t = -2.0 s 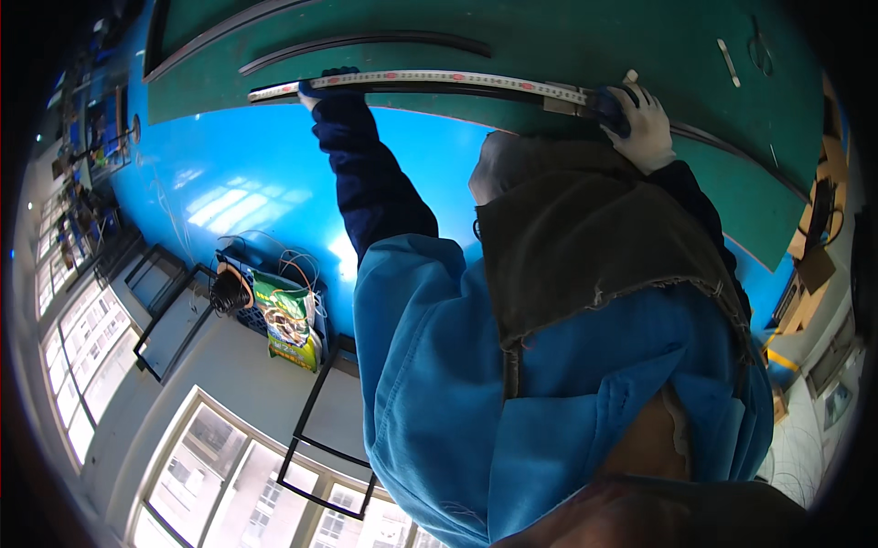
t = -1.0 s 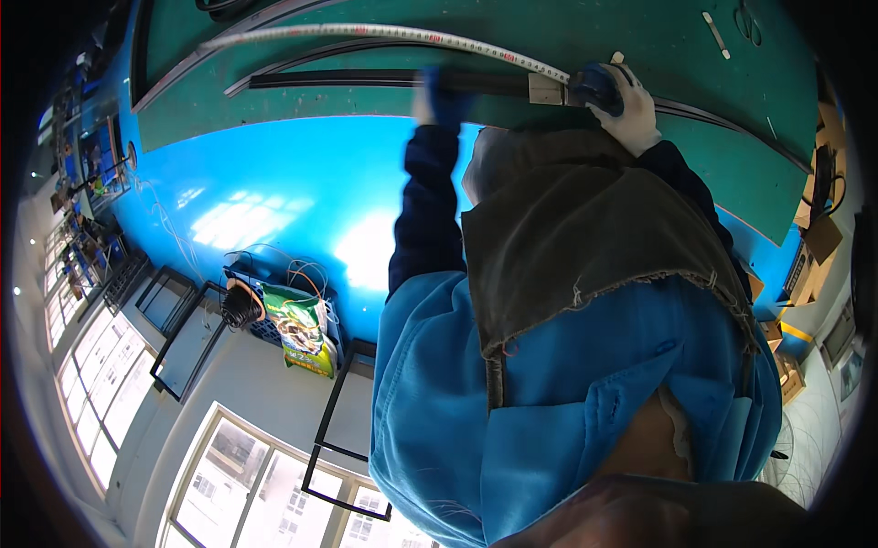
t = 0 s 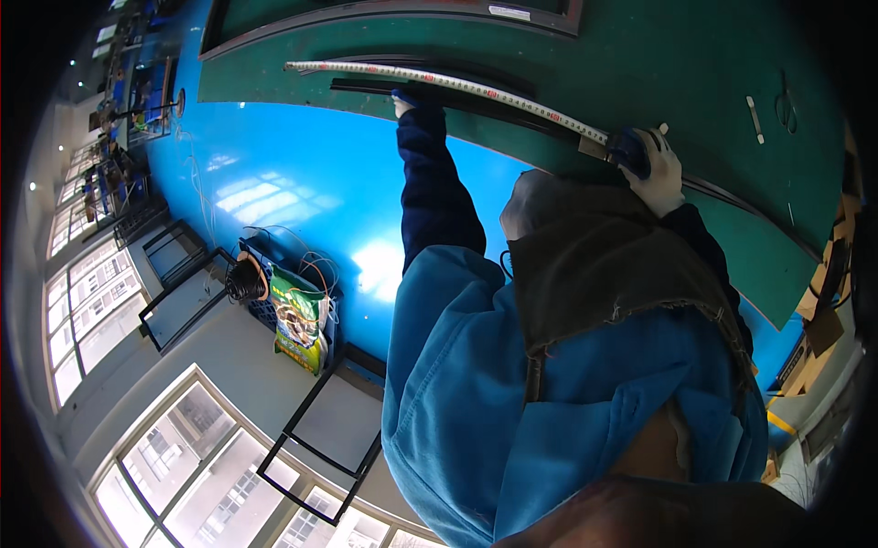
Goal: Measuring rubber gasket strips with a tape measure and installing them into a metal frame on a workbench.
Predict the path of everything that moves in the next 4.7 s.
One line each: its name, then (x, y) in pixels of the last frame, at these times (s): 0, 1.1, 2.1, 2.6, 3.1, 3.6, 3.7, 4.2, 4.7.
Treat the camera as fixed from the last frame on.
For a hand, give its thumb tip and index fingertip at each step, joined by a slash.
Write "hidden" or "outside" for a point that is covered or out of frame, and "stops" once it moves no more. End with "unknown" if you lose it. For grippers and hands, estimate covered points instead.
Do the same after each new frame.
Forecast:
long black rubber gasket strip: (547, 127) (552, 131) (552, 134) (560, 133) stops
left hand: (445, 80)/(435, 81) (375, 75)/(402, 74) (380, 75)/(398, 77) (393, 77)/(411, 73) (526, 110)/(555, 108) (563, 139)/(572, 146) (568, 142)/(573, 146) (568, 152)/(569, 149) (562, 131)/(561, 131)

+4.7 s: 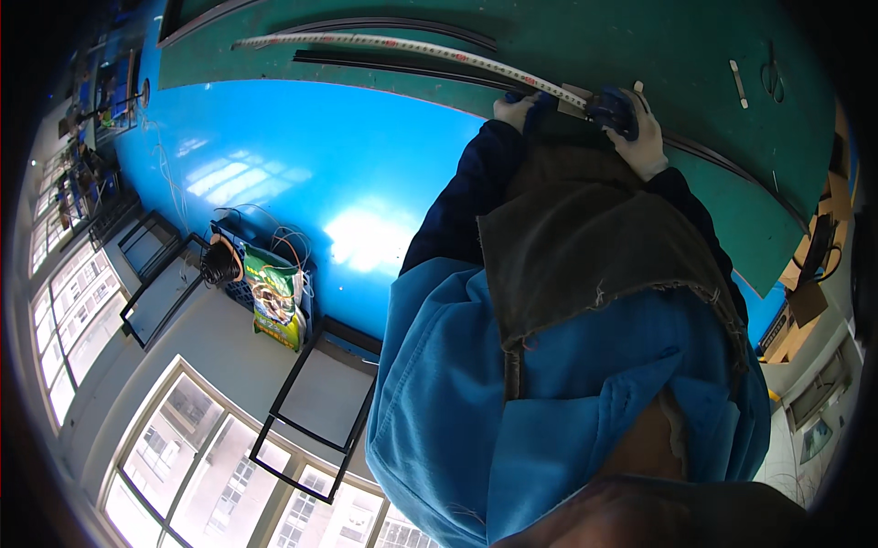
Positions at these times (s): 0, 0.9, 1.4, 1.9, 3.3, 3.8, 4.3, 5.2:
blue tape measure: (610, 111) (615, 113) (615, 115) (612, 116) (614, 118) (617, 118) (615, 116) (715, 82)
left hand: (526, 89)/(525, 89) (320, 49)/(339, 25) (321, 55)/(356, 39) (335, 50)/(357, 47) (343, 45)/(363, 34) (344, 43)/(362, 35) (346, 39)/(364, 33) (462, 74)/(449, 80)
right hand: (607, 126)/(619, 89) (615, 129)/(623, 91) (616, 130)/(623, 94) (616, 131)/(620, 97) (618, 135)/(622, 100) (620, 135)/(622, 98) (618, 134)/(622, 98) (702, 79)/(726, 82)

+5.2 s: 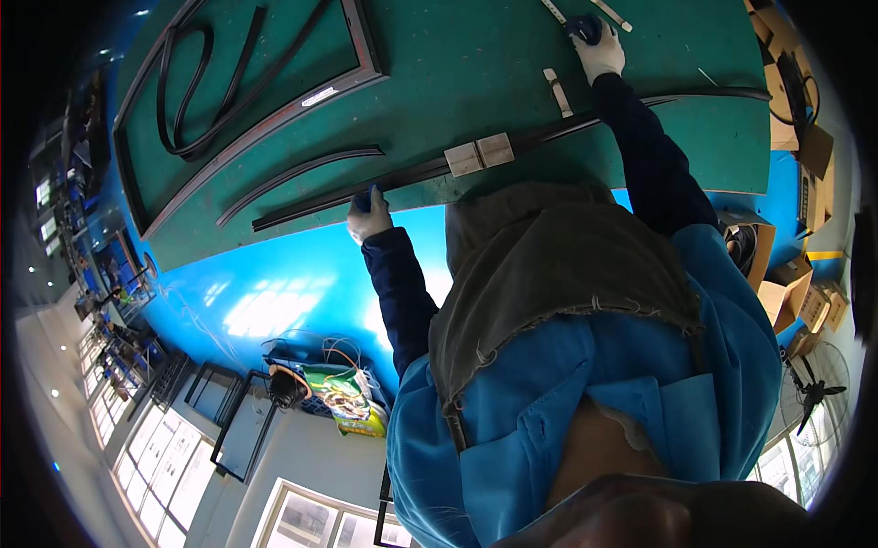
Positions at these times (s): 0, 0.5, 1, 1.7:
flat metal cutting blade: (558, 93) (558, 93) (528, 117) (485, 153)
left hand: (374, 185)/(371, 192) (374, 147)/(353, 138) (350, 129)/(324, 126) (459, 137)/(467, 125)
right hand: (572, 34)/(595, 16) (573, 69)/(589, 49) (548, 103)/(557, 87) (499, 175)/(520, 162)

